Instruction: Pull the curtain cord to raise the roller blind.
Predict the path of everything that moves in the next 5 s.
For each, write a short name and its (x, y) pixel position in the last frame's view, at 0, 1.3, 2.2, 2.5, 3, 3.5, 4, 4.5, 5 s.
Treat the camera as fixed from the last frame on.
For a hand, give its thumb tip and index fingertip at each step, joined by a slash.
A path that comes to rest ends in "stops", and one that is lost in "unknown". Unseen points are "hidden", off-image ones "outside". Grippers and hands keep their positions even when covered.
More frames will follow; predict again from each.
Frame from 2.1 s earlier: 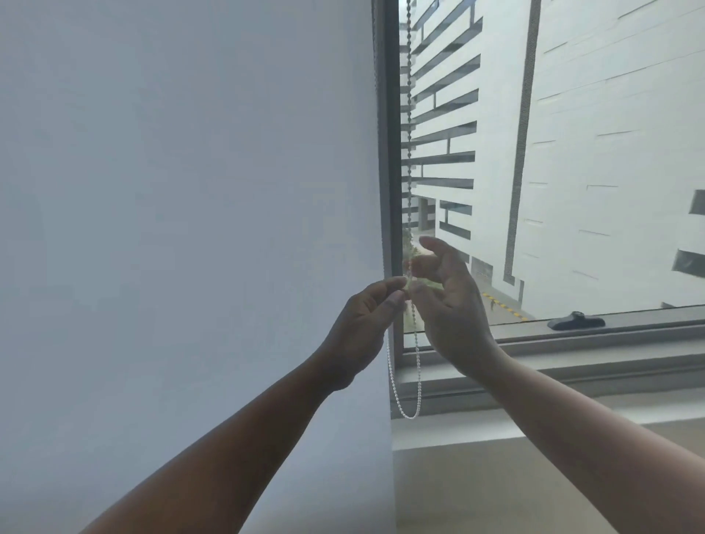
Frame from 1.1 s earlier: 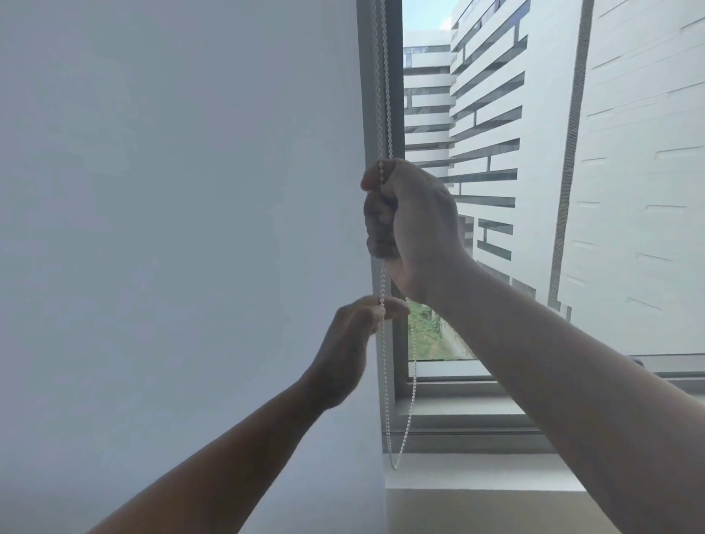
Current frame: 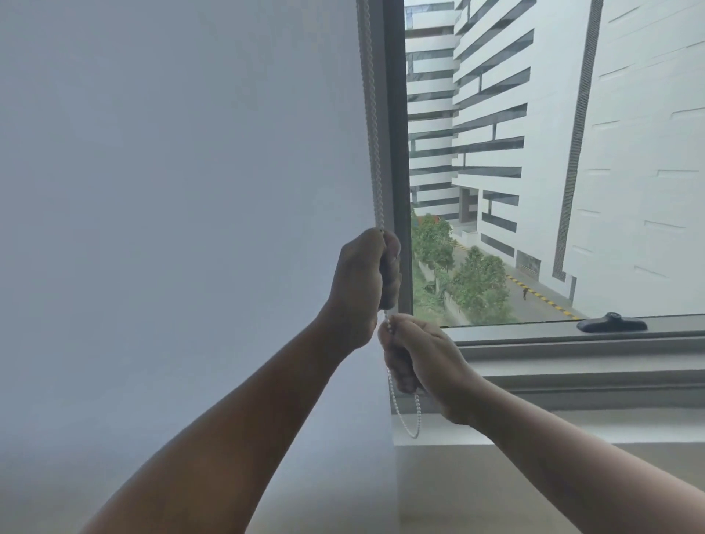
white beaded cord loop: (388, 312) (372, 109) (366, 247) (363, 246) (374, 200) (372, 118) (367, 234) (362, 218) (389, 232)
gray roller blind: (189, 264) (117, 178) (166, 235) (148, 216) (104, 168) (67, 131) (120, 194) (130, 191) (106, 163)
left hand: (381, 254)/(383, 267) (346, 32)/(390, 14) (368, 278)/(355, 292) (371, 285)/(354, 297) (369, 248)/(374, 276) outside (361, 139)/(341, 161) (364, 255)/(352, 276) (385, 261)/(384, 296)
right hand: (393, 339)/(394, 355) (374, 154)/(385, 161) (403, 242)/(374, 233) (362, 171)/(331, 159) (374, 177)/(383, 169) (375, 174)/(391, 176) (372, 264)/(383, 287) (395, 267)/(371, 258) (385, 163)/(394, 160)

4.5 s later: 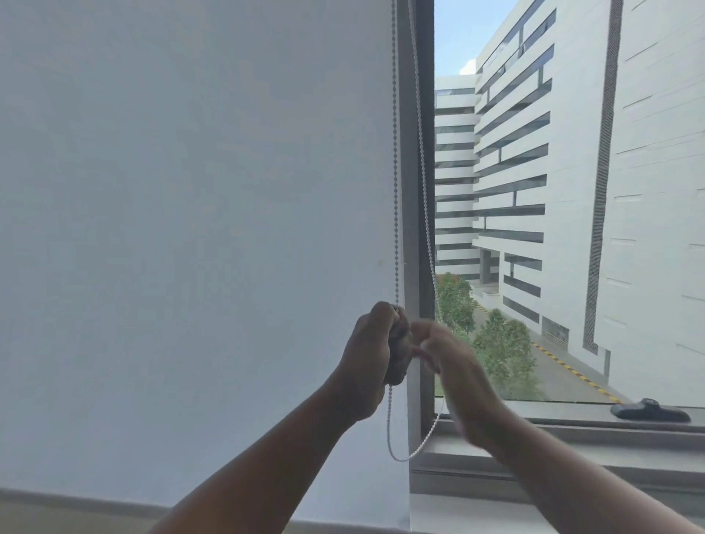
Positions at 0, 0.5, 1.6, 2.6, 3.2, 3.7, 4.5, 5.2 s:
white beaded cord loop: (397, 292) (420, 307) (406, 309) (416, 299) (400, 190) (402, 320) (412, 297) (414, 202)
gray roller blind: (201, 253) (188, 231) (184, 224) (171, 203) (178, 182) (205, 197) (202, 178) (187, 141)
left hand: (395, 323)/(384, 343) (414, 330)/(413, 363) (400, 253)/(393, 262) (409, 322)/(409, 354) (390, 108)/(403, 100) (402, 258)/(387, 265) (414, 314)/(402, 332) (402, 127)/(436, 120)
right hand: (422, 335)/(400, 325) (418, 246)/(427, 246) (407, 334)/(421, 359) (416, 236)/(421, 230) (403, 237)/(420, 237) (404, 349)/(409, 364) (413, 253)/(386, 237) (414, 246)/(411, 248)

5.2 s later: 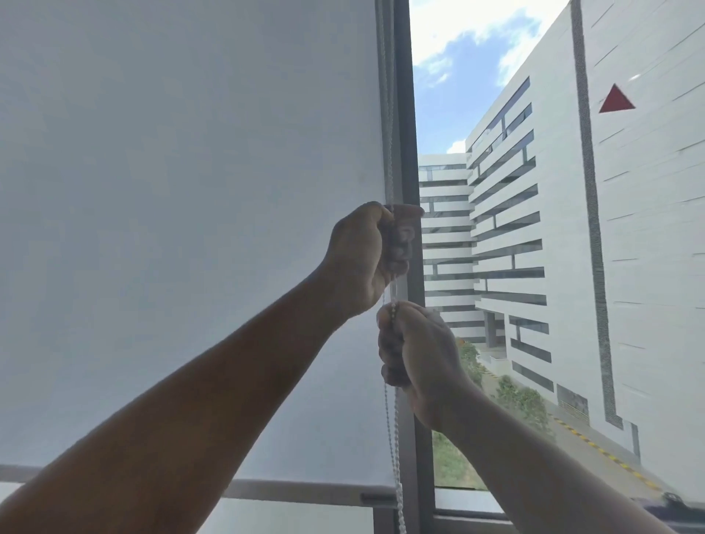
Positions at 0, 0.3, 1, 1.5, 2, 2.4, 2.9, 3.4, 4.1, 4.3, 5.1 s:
white beaded cord loop: (393, 292) (393, 307) (388, 351) (392, 348) (401, 359) (394, 263) (394, 333) (390, 442) (406, 371) (410, 323) (400, 370)
gray roller blind: (192, 242) (200, 245) (213, 233) (199, 226) (196, 217) (185, 209) (208, 229) (216, 240) (195, 210) (192, 193) (218, 202)
left hand: (381, 227)/(409, 223) (384, 239)/(385, 246) (388, 387)/(384, 398) (399, 383)/(381, 402) (390, 376)/(399, 403) (376, 210)/(407, 204) (384, 276)/(380, 279) (388, 382)/(384, 391) (412, 392)/(426, 423) (381, 297)/(400, 296) (394, 310)/(379, 310)
right hand: (395, 331)/(391, 336) (398, 342)/(394, 352) (405, 453)/(390, 463) (392, 312)/(363, 302) (401, 297)/(400, 296) (392, 297)/(397, 298) (392, 350)/(401, 370) (400, 439)/(382, 460) (408, 303)/(413, 301) (406, 301)/(413, 301) (398, 401)/(394, 412)

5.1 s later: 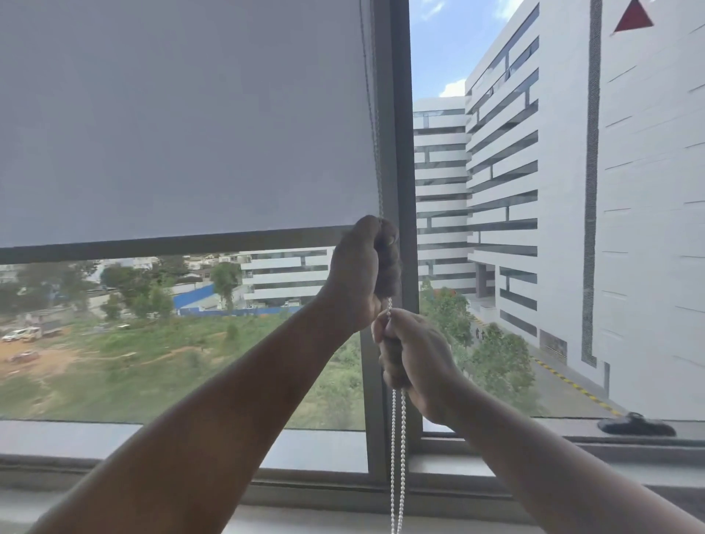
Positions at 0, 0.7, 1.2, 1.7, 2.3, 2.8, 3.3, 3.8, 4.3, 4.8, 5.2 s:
white beaded cord loop: (389, 305) (381, 274) (389, 286) (383, 199) (388, 318) (382, 255) (389, 251) (381, 161) (385, 290) (378, 261) (385, 260)
gray roller blind: (187, 126) (179, 115) (169, 103) (161, 82) (190, 100) (190, 87) (172, 59) (141, 20) (157, 22) (168, 40) (150, 30)
left hand: (383, 246)/(368, 247) (388, 302)/(380, 310) (390, 307)/(405, 332) (369, 134)/(401, 122) (381, 262)/(364, 266) (386, 273)/(367, 281) (385, 264)/(401, 281) (371, 91)/(399, 74) (379, 235)/(379, 237) (379, 289)/(384, 295) (394, 283)/(377, 295)
right hand: (387, 335)/(383, 344) (401, 243)/(379, 225) (392, 233)/(384, 221) (381, 229)/(385, 224) (388, 339)/(392, 352) (420, 248)/(395, 241) (395, 197)/(381, 183) (381, 191)/(392, 190) (383, 310)/(394, 329) (403, 333)/(381, 340) (390, 209)/(358, 203)

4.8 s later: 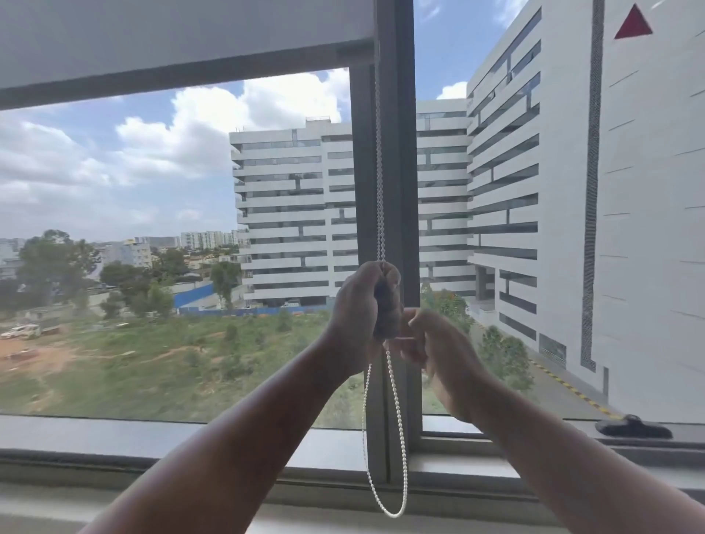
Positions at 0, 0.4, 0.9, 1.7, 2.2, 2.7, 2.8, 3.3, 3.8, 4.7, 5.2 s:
white beaded cord loop: (382, 259) (390, 258) (404, 260) (393, 255) (386, 267) (395, 263) (395, 263) (389, 167) (387, 201) (384, 259) (392, 269)
gray roller blind: (185, 44) (169, 35) (150, 6) outside outside outside outside outside outside outside outside
left hand: (383, 286)/(388, 291) (398, 280)/(382, 292) (377, 239)/(398, 245) (387, 201)/(392, 202) (384, 297)/(389, 302) (401, 298)/(390, 306) (397, 302)/(385, 308) (368, 119)/(401, 118) (382, 126)/(381, 124) (389, 292)/(382, 299) (390, 298)/(399, 314)
right hand: (406, 329)/(385, 336) (395, 208)/(364, 202) (402, 208)/(404, 204) (392, 277)/(401, 296) (402, 349)/(385, 368) (397, 197)/(373, 192) (400, 199)/(394, 195) (391, 189)/(402, 194) (387, 222)/(395, 233) (429, 271)/(405, 263) (396, 206)/(391, 201)

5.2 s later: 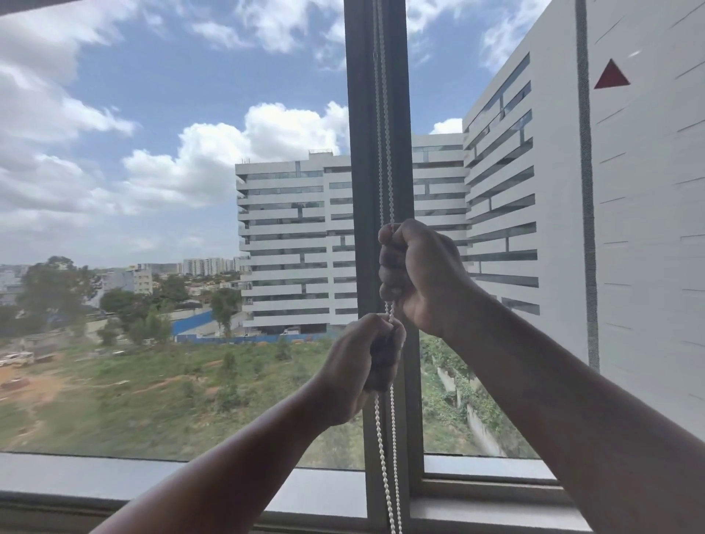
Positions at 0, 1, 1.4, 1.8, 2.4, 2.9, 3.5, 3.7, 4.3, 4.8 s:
white beaded cord loop: (390, 308) (391, 270) (390, 370) (384, 317) (375, 313) (350, 231) (375, 265) (382, 315) (374, 296) (379, 239)
gray roller blind: (16, 6) hidden hidden hidden hidden hidden hidden hidden hidden outside
left hand: (388, 336)/(398, 354) (382, 207)/(387, 210) (387, 314)/(389, 320) (380, 346)/(386, 353) (379, 346)/(386, 365) (346, 186)/(379, 182) (374, 216)/(370, 216) (382, 270)/(379, 272) (378, 329)/(364, 339) (373, 313)/(397, 328)
right hand: (394, 248)/(388, 244) (387, 284)/(395, 299) (389, 388)/(399, 408) (395, 401)/(381, 417) (378, 259)/(357, 251) (348, 244)/(349, 255) (374, 284)/(378, 299) (380, 331)/(383, 349) (399, 292)/(377, 280) (378, 238)/(375, 236)

